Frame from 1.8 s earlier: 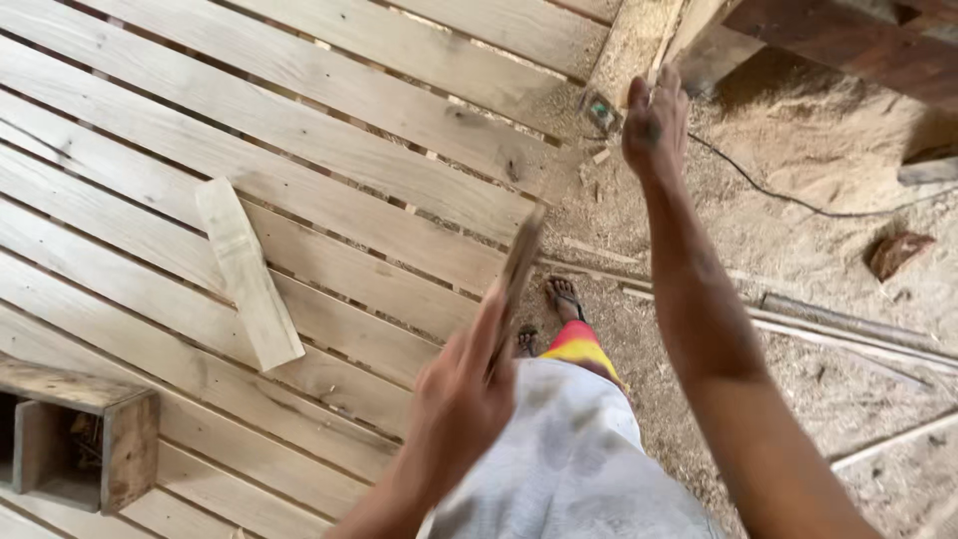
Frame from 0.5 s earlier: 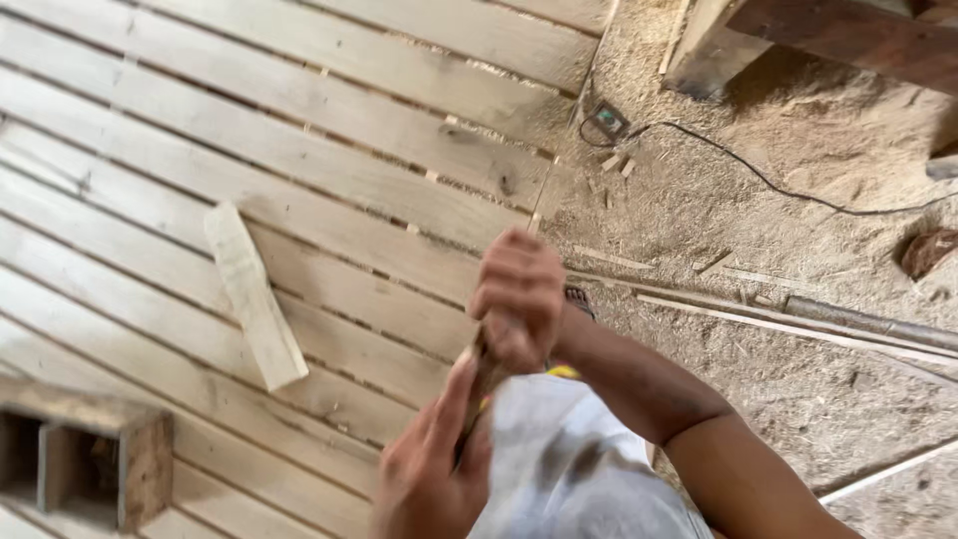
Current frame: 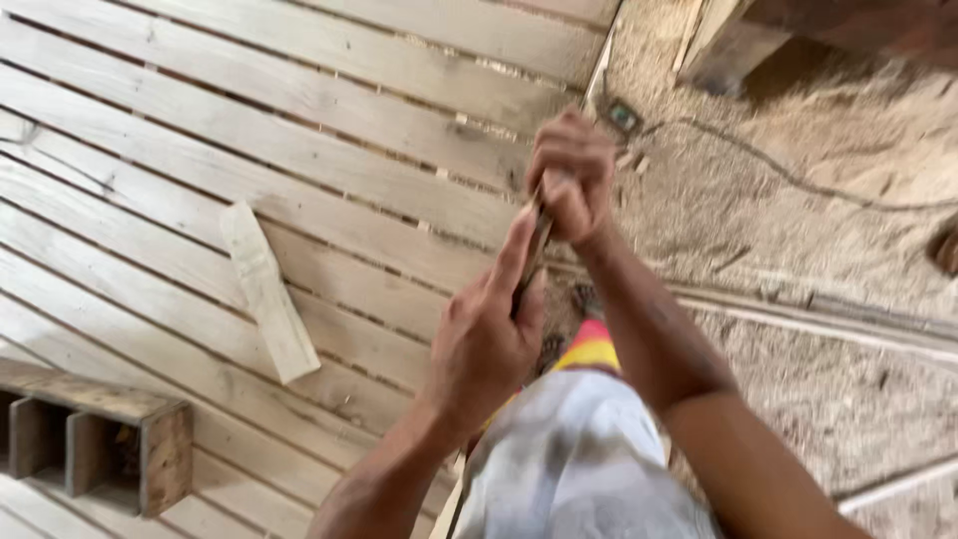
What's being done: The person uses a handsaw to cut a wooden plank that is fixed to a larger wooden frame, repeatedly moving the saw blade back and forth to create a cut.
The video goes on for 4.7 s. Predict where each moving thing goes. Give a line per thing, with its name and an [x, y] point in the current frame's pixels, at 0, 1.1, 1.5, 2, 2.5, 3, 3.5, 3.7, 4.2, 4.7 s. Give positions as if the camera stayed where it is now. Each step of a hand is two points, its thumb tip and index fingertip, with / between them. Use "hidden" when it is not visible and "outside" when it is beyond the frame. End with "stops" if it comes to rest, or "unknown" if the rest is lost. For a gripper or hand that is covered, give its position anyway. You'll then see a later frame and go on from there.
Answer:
handsaw with wooden handle: [551, 202] [524, 266] [540, 225] [512, 248] [495, 204] [543, 191] [563, 180] [547, 216] [560, 186] [567, 179]
left hand: [514, 294]/[495, 227] [502, 372]/[483, 299] [489, 354]/[474, 281] [468, 402]/[451, 329] [471, 357]/[448, 282] [495, 338]/[479, 263] [524, 302]/[508, 236] [492, 354]/[475, 275] [536, 269]/[514, 212] [556, 278]/[529, 226]
right hand: [530, 186]/[530, 188] [513, 278]/[504, 269] [506, 265]/[499, 258] [486, 311]/[482, 283] [472, 286]/[470, 275] [502, 241]/[493, 229] [524, 207]/[511, 204] [514, 250]/[508, 250] [633, 96]/[614, 120] [610, 108]/[591, 136]

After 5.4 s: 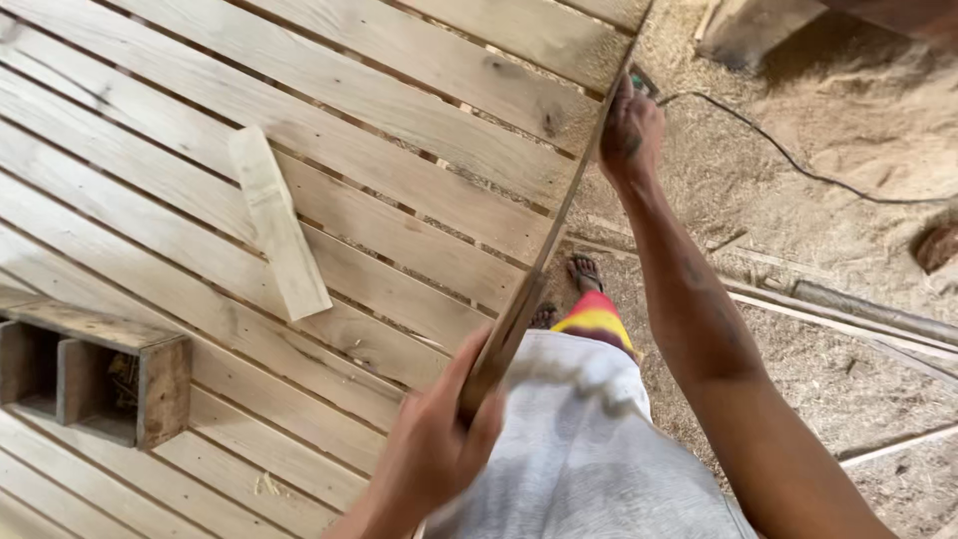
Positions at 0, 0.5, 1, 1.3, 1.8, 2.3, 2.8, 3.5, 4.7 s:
handsaw with wooden handle: [549, 247] [543, 265] [574, 200] [525, 229] [598, 162] [594, 154] [569, 161] [540, 212] [607, 135]
left hand: [503, 362]/[495, 296] [511, 366]/[489, 297] [536, 326]/[530, 252] [489, 371]/[475, 297] [570, 299]/[561, 222] [564, 256]/[556, 178] [531, 275]/[523, 194] [503, 334]/[496, 257] [590, 300]/[561, 220]
right hand: [626, 87]/[610, 103] [581, 184]/[565, 182] [583, 153]/[569, 168] [539, 186]/[533, 195] [660, 63]/[644, 90] [639, 61]/[618, 83] [631, 56]/[622, 70] [611, 60]/[608, 84] [675, 122]/[657, 124]

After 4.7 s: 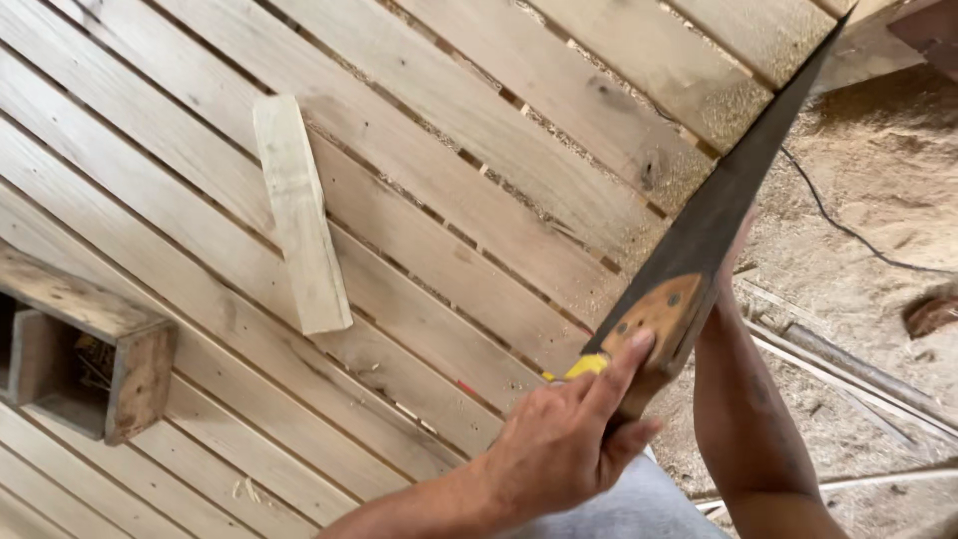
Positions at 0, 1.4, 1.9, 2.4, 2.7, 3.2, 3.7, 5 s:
handsaw with wooden handle: [704, 240] [622, 403] [612, 357] [613, 405] [689, 238] [669, 282] [629, 356] [685, 235]
left hand: [658, 422]/[632, 322] outside/[535, 510] [565, 510]/[544, 420] [558, 501]/[560, 422] [642, 336]/[639, 286] [618, 388]/[613, 329] [577, 443]/[573, 369] [626, 327]/[625, 280]
right hand: [730, 187]/[708, 183] [816, 98]/[773, 141] [757, 107]/[723, 139] [736, 109]/[714, 129] [730, 124]/[714, 125] [751, 95]/[710, 121] [732, 101]/[708, 121] [705, 102]/[687, 124]

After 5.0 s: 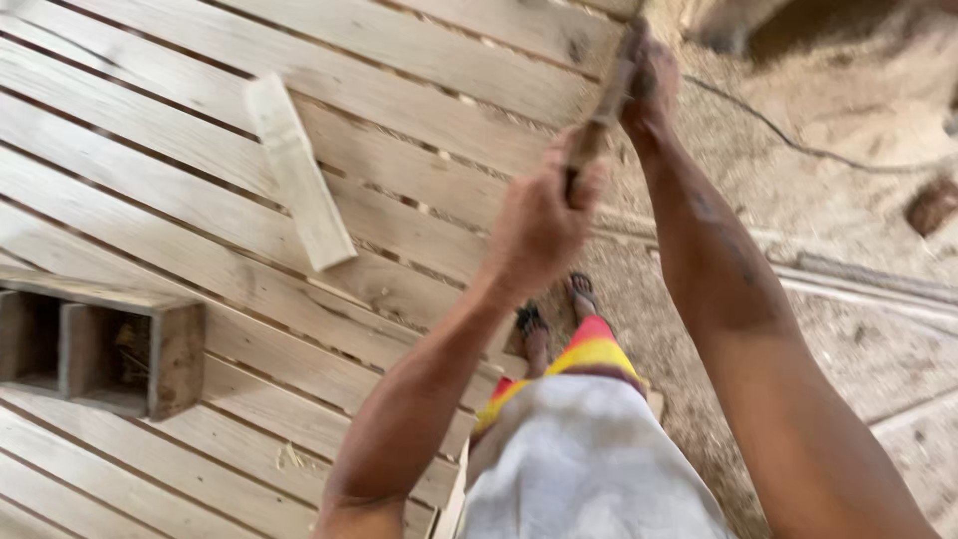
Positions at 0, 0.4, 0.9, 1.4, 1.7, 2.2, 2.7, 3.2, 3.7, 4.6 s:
handsaw with wooden handle: [611, 97] [609, 118] [611, 107] [646, 100] [528, 292] [517, 296] [536, 258] [562, 237] [563, 233] [529, 278]
left hand: [578, 192]/[574, 160] [572, 216]/[569, 183] [578, 201]/[576, 173] [607, 195]/[602, 154] [503, 389]/[493, 324] [494, 401]/[473, 336] [512, 368]/[499, 311] [529, 364]/[514, 299] [532, 333]/[522, 279] [492, 386]/[484, 325]
right hand: [637, 40]/[630, 70] [648, 38]/[635, 68] [657, 31]/[634, 77] [674, 36]/[649, 74] [644, 46]/[620, 91] [723, 166]/[710, 177] [638, 97]/[614, 119] [632, 79]/[612, 126] [643, 74]/[619, 121] [612, 75]/[598, 117]

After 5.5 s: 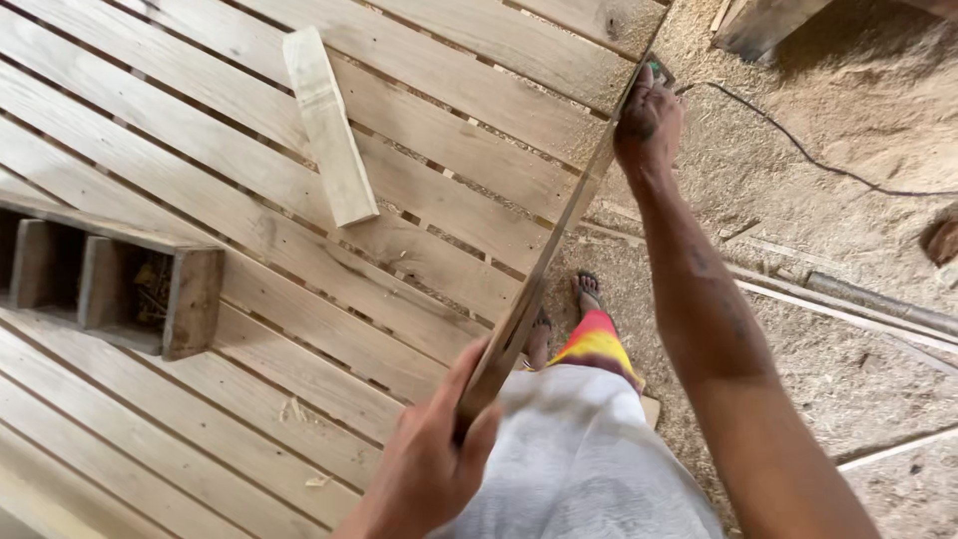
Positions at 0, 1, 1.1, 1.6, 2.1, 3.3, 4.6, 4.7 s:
handsaw with wooden handle: [557, 243] [517, 296] [542, 219] [553, 178] [574, 173] [555, 214] [525, 264] [545, 223]
left hand: [504, 378]/[494, 312] [486, 401]/[478, 338] [518, 306]/[518, 262] [537, 282]/[526, 235] [536, 288]/[529, 245] [519, 317]/[512, 273] [464, 423]/[454, 366] [514, 316]/[504, 262]
right hand: [644, 73]/[624, 116] [625, 82]/[610, 108] [608, 83]/[601, 89] [622, 57]/[601, 83] [630, 66]/[609, 95] [632, 67]/[620, 95] [628, 63]/[606, 107] [628, 62]/[607, 105]

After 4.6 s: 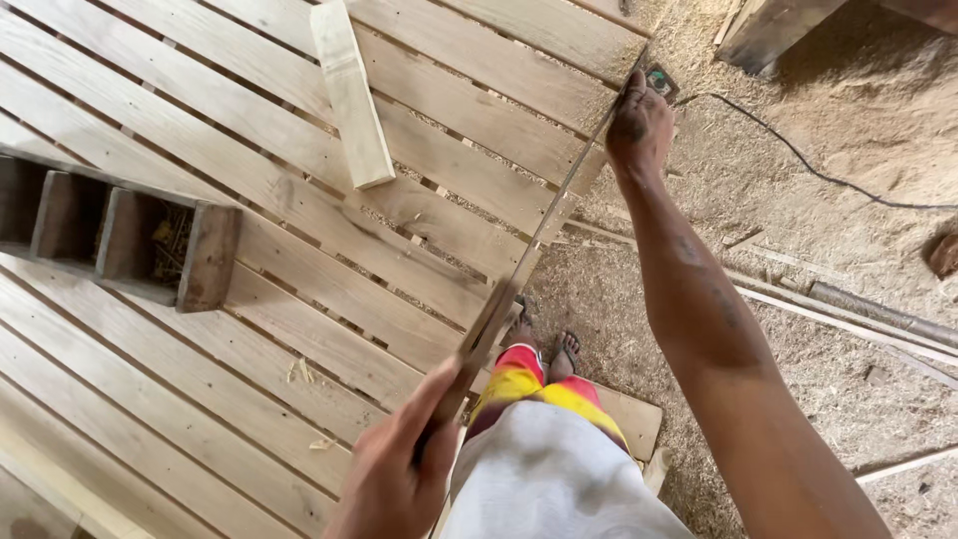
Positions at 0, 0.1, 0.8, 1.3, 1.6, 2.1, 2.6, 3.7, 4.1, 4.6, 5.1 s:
handsaw with wooden handle: [531, 252] [554, 214] [635, 108] [639, 115] [559, 266] [555, 273] [559, 279] [593, 179] [541, 278] [566, 273] [590, 265]
left hand: [461, 402]/[456, 344] [517, 302]/[511, 249] [612, 178]/[603, 117] [599, 201]/[591, 134] [494, 398]/[495, 339] [492, 408]/[494, 349] [506, 398]/[507, 339] [563, 273]/[560, 213] [499, 383]/[495, 321] [517, 394]/[520, 331] [532, 388]/[530, 326]
right hand: [639, 76]/[616, 117] [640, 75]/[616, 116] [655, 77]/[638, 104] [653, 88]/[633, 104] [664, 83]/[643, 121] [660, 89]/[636, 110] [670, 88]/[650, 125] [634, 98]/[630, 117] [648, 91]/[644, 92] [657, 98]/[637, 134] [682, 84]/[658, 122]

